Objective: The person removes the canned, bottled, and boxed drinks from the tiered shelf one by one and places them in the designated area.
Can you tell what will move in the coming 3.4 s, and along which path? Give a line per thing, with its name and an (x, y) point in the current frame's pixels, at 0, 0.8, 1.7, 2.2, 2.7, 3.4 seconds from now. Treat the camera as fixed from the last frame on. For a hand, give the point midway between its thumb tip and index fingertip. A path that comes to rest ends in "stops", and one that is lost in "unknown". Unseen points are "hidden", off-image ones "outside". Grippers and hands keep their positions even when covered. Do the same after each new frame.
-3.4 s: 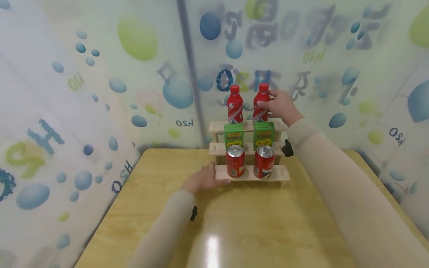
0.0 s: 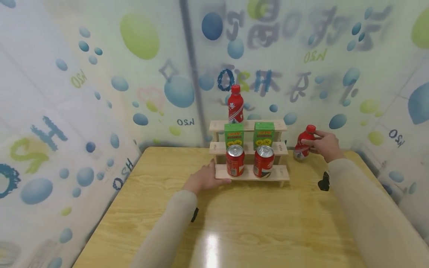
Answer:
right hand: (304, 134) (312, 113) (244, 89) (235, 96) (232, 97) (240, 96)

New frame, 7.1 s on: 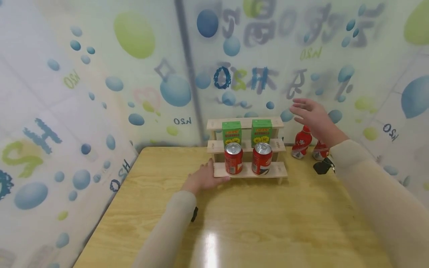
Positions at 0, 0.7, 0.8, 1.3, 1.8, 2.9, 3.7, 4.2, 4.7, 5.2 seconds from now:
green drink carton: (261, 132) (261, 132) (261, 131) (262, 131) (270, 132) (326, 150) (331, 164) stops
right hand: (288, 104) (264, 122) (264, 122) (264, 121) (273, 122) (332, 138) (336, 155) (339, 155) stops

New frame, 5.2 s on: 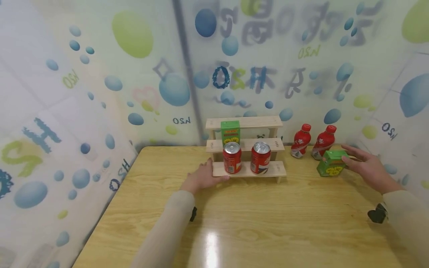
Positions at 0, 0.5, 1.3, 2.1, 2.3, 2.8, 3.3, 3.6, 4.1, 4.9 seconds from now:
green drink carton: (231, 132) (231, 132) (230, 132) (252, 127) (263, 123) (301, 131) (305, 154) (303, 160) (304, 162) (306, 162)
right hand: (339, 152) (315, 109) (229, 123) (252, 114) (265, 111) (304, 118) (306, 145) (303, 150) (307, 150) (273, 132)

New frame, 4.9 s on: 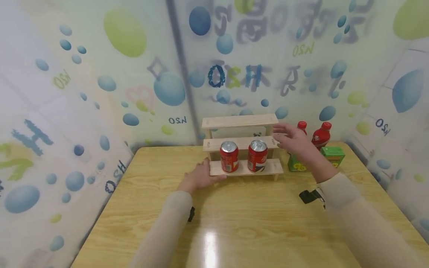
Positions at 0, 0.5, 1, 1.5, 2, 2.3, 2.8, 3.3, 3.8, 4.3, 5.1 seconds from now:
red soda can: (257, 156) (257, 156) (259, 159) (271, 161) (290, 167) (315, 172) (340, 180) stops
red soda can: (229, 157) (229, 157) (229, 157) (229, 157) (229, 157) (229, 157) (229, 157) (229, 157) (229, 157) (229, 158) (251, 166)
right hand: (269, 131) (254, 146) (255, 149) (267, 152) (290, 156) (315, 160) (340, 166) (314, 152) (229, 147) (224, 150) (248, 157)

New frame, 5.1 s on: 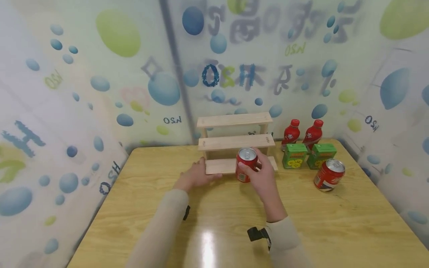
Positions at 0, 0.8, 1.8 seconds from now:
red soda can: (246, 165) (300, 168) hidden
right hand: (243, 155) (302, 158) unknown

